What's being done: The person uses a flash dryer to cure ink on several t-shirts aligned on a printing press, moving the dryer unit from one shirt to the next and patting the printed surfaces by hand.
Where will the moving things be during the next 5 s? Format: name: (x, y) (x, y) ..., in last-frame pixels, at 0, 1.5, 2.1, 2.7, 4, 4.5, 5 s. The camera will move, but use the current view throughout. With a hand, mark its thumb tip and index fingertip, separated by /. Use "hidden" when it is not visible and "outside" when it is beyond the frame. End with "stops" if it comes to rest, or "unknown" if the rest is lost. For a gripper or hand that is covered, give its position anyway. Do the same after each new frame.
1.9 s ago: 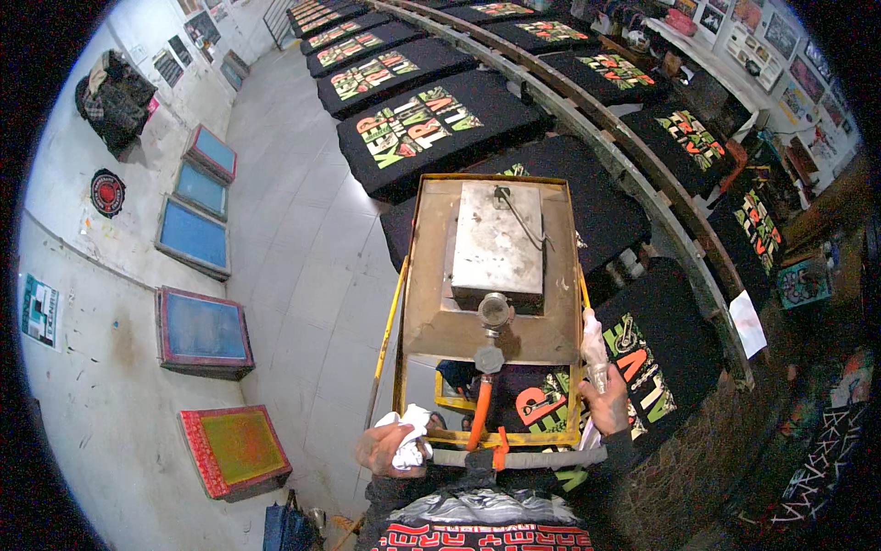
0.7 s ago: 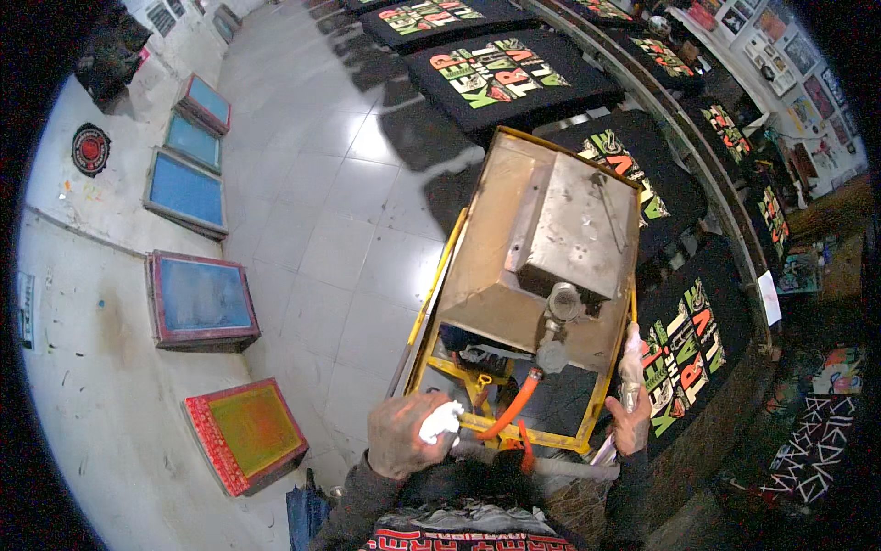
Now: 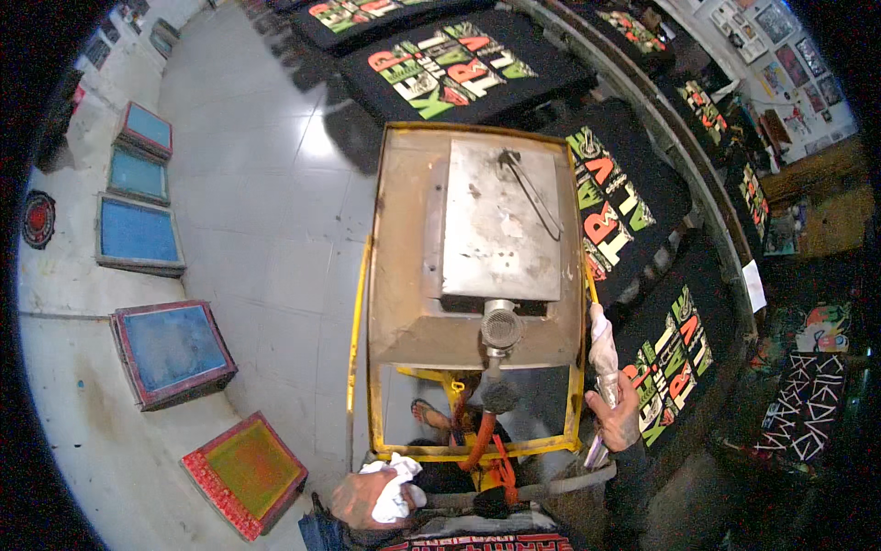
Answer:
yellow-framed flash dryer: (482, 282) (450, 227) (435, 161) (445, 134) (387, 162) (392, 165) (393, 157)
crumpled white rag: (394, 486) (296, 362) (282, 263) (303, 213) (246, 217) stops
left hand: (412, 485)/(406, 464) (283, 334)/(287, 338) (285, 232)/(286, 244) (302, 191)/(307, 203) (251, 204)/(253, 197) (256, 206)/(260, 195) (257, 214)/(260, 198)
right hand: (595, 394)/(605, 378) (555, 322)/(562, 315) (534, 259)/(546, 253) (548, 219)/(557, 215) (578, 299)/(625, 281) (583, 308)/(642, 287) (542, 325)/(579, 299)

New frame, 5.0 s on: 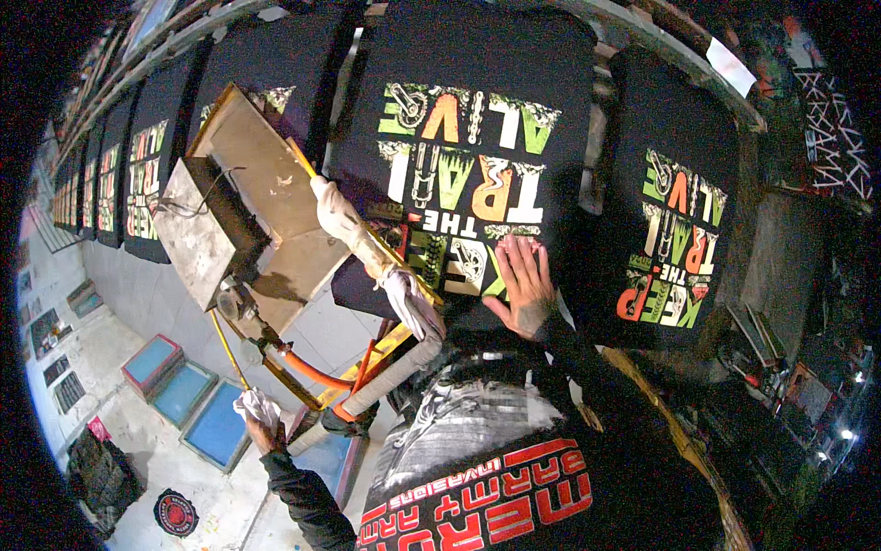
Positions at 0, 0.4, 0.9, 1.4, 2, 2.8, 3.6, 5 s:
yellow-framed flash dryer: (264, 248) (269, 252) (262, 258) (254, 264) (245, 259) (240, 294) (190, 304) (173, 247)
crumpled white rag: (257, 408) (266, 407) (274, 405) (272, 405) (264, 400) (235, 409) (209, 409) (181, 377)
left hand: (258, 405)/(246, 392) (270, 404)/(258, 392) (261, 393)/(267, 394) (254, 395)/(271, 388) (247, 387)/(263, 386) (226, 400)/(235, 400) (195, 399)/(210, 393) (171, 364)/(182, 361)
right hand: (490, 293)/(506, 242) (499, 296)/(509, 244) (403, 240)/(414, 238) (397, 228)/(410, 212) (393, 245)/(404, 219) (392, 346)/(406, 310) (291, 300)/(295, 277) (244, 238)/(244, 216)

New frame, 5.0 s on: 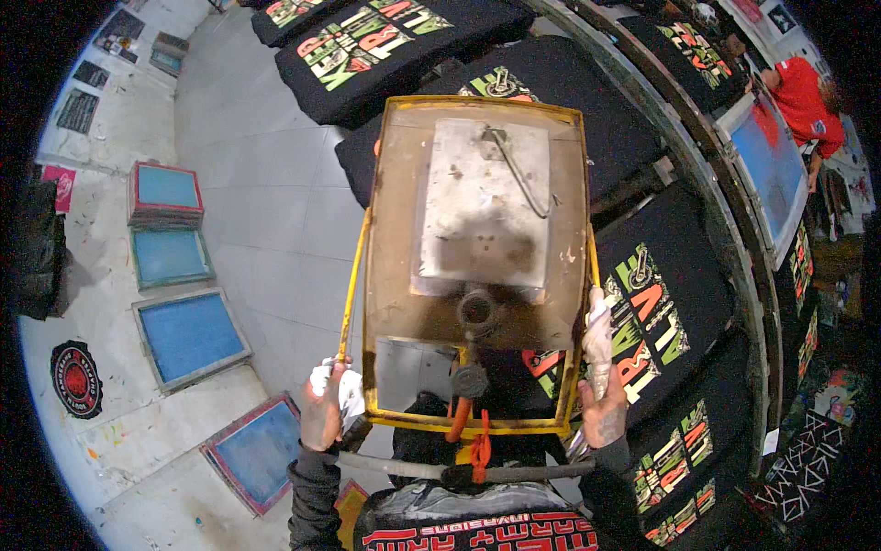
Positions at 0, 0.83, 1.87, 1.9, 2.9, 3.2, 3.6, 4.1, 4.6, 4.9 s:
yellow-framed flash dryer: (478, 269) (472, 272) (471, 272) (470, 273) (468, 267) (469, 268) (464, 262) (457, 268) (452, 260) (442, 259)
crumpled white rag: (340, 390) (328, 383) (331, 378) (330, 377) (329, 370) (330, 368) (325, 366) (320, 368) (316, 364) (307, 368)
left hand: (338, 367)/(349, 367) (326, 360)/(333, 364) (332, 354)/(336, 363) (332, 355)/(334, 362) (332, 349)/(334, 356) (333, 348)/(332, 355) (325, 346)/(326, 349) (319, 345)/(323, 353) (315, 340)/(320, 346) (308, 338)/(316, 347)
right hand: (586, 385)/(596, 365) (571, 382)/(581, 370) (565, 377)/(582, 367) (565, 376)/(582, 366) (561, 369)/(579, 356) (564, 368)/(581, 356) (699, 443)/(677, 413) (658, 525)/(643, 490) outside/(643, 505) (702, 479)/(666, 390)

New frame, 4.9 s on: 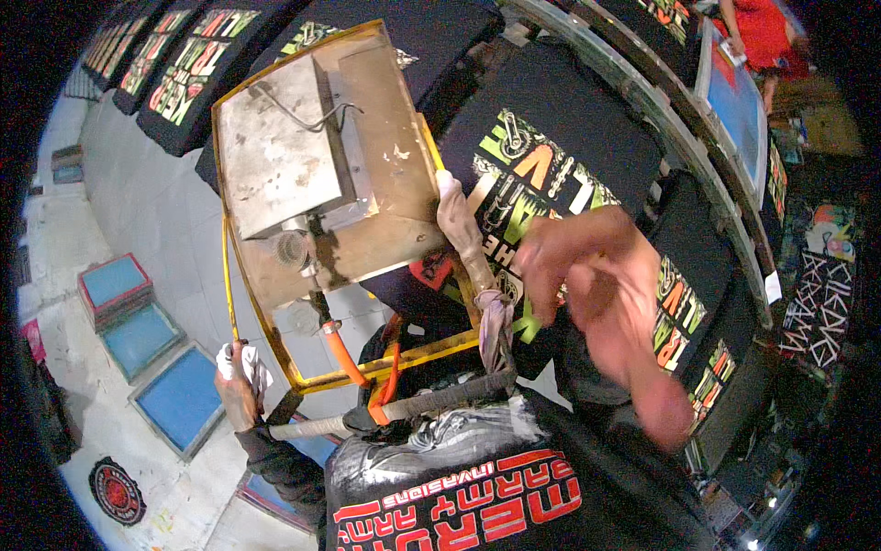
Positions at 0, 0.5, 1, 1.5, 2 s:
crumpled white rag: (244, 368) (241, 357) (250, 357) (271, 344) (286, 356)
left hand: (232, 340)/(245, 345) (231, 333)/(242, 339) (243, 339)/(250, 337) (265, 333)/(272, 334) (282, 344)/(282, 337)
right hand: (635, 384)/(538, 253) (521, 324)/(556, 287) (526, 323)/(555, 290) (508, 256)/(509, 251) (492, 235)/(502, 220)

